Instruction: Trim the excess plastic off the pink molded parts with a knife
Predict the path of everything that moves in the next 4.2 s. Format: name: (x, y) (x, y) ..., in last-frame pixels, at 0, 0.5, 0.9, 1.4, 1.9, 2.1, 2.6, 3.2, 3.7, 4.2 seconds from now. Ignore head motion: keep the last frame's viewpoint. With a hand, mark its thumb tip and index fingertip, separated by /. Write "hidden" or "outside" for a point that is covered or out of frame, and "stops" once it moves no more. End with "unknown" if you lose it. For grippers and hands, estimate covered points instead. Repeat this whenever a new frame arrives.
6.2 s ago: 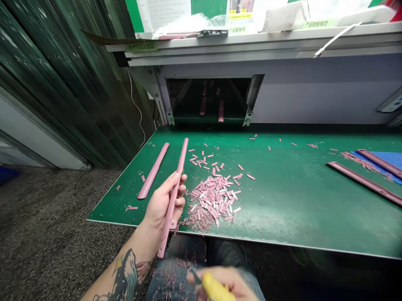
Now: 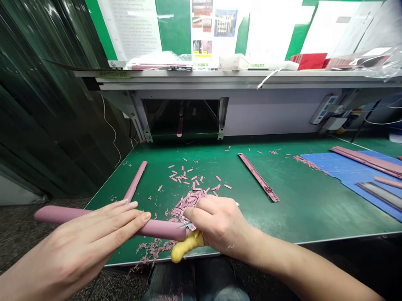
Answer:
small metal trimming knife: (188, 224) (200, 201) (192, 227) (192, 208) (188, 201) (188, 203) (197, 284) (190, 193) outside (187, 195)
long pink molded plastic part: hidden hidden hidden (141, 254) (170, 254) (170, 255) (158, 240) (171, 249) (157, 242) (166, 250)
right hand: (183, 230)/(196, 227) (197, 215)/(191, 212) (191, 252)/(196, 242) (194, 220)/(193, 214) (177, 222)/(192, 209) (179, 223)/(197, 214) outside (176, 211)/(193, 201) outside (174, 219)/(186, 196)

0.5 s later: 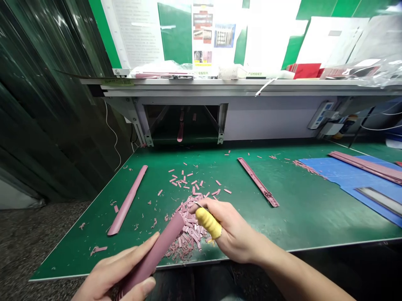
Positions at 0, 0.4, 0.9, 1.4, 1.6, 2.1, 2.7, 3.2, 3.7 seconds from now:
small metal trimming knife: (200, 206) (192, 232) (192, 213) (188, 206) (187, 208) (196, 292) (189, 198) outside (187, 200)
long pink molded plastic part: hidden hidden (140, 259) (169, 259) (169, 261) (158, 246) (170, 255) (157, 248) (165, 256)
right hand: (196, 219)/(191, 216) (191, 256)/(196, 247) (194, 224)/(193, 219) (177, 227)/(192, 214) (179, 228)/(197, 219) outside (176, 216)/(192, 205) outside (174, 224)/(186, 201)

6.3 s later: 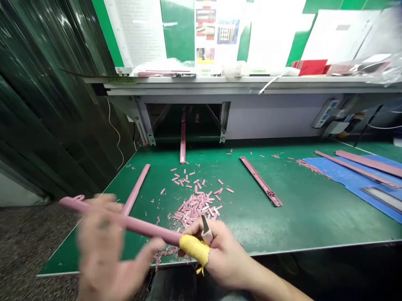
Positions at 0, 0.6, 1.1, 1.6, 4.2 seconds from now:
small metal trimming knife: (207, 232) (188, 253) (186, 261) (188, 247) (191, 168)
long pink molded plastic part: (126, 222) (123, 222) (109, 233) hidden (262, 186)
long pink molded plastic part: (183, 143) (183, 143) (183, 143) (183, 143) (173, 160)
right hand: (177, 249)/(179, 250) (186, 267)/(188, 250) (186, 257)/(197, 261) (181, 253)/(192, 246) (182, 178)/(185, 182)

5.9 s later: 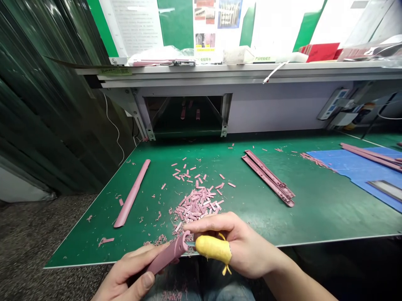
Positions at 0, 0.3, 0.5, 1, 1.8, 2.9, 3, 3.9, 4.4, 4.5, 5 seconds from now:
small metal trimming knife: (193, 244) (191, 235) (196, 235) (208, 209) (189, 202) (194, 195) (207, 175) (235, 178) (191, 195) (191, 195) (177, 251)
long pink molded plastic part: (154, 266) (135, 260) (122, 256) (145, 246) hidden (180, 236) (183, 234) (184, 237) (179, 244) (179, 245) (174, 253)
right hand: (198, 249)/(182, 233) (200, 244)/(179, 233) (196, 243)/(179, 229) (200, 221)/(192, 199) (184, 215)/(201, 212) (200, 198)/(197, 191) (209, 183)/(205, 176) (212, 183)/(212, 188) (184, 213)/(200, 208) (184, 212)/(202, 205) (179, 265)/(190, 257)

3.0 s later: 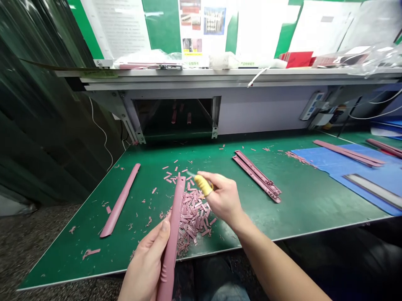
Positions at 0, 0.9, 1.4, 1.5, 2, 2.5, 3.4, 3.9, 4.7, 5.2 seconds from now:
small metal trimming knife: (196, 177) (223, 178) (180, 198) (180, 197) (167, 256) (185, 208) (181, 209) (182, 209) (167, 279) (165, 266)
long pink molded plastic part: (172, 238) (174, 241) (168, 249) (168, 249) (163, 259) (152, 255) (165, 249) (165, 248) (57, 247) (89, 243)
left hand: (175, 219)/(178, 217) (185, 241)/(180, 221) (177, 232)/(175, 221) (179, 235)/(175, 222) (168, 218)/(167, 205) (158, 212)/(161, 199) (171, 243)/(172, 225) (171, 245)/(172, 225) (58, 264)/(60, 217) unknown
right hand: (198, 184)/(194, 178) (201, 184)/(201, 189) (173, 217)/(189, 210) (173, 216)/(192, 207) (169, 270)/(180, 261) (182, 221)/(175, 220) (173, 217)/(187, 225) (173, 217)/(193, 218) (175, 284)/(171, 286) (176, 266)/(173, 270)

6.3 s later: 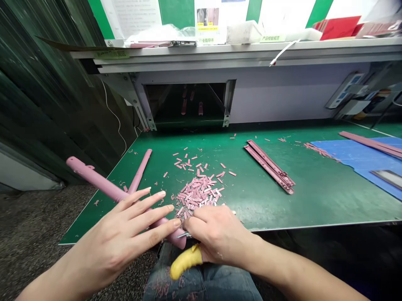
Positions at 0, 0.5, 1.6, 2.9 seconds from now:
small metal trimming knife: (186, 235) (187, 234) (214, 195) (171, 290)
long pink molded plastic part: (126, 201) (103, 236) (164, 226) (158, 214)
left hand: (148, 231)/(178, 225) (149, 243)/(171, 224) (168, 226)/(167, 203) (156, 187)/(166, 176)
right hand: (179, 252)/(195, 236) (188, 231)/(197, 236) (208, 190)/(204, 201) outside/(176, 296)

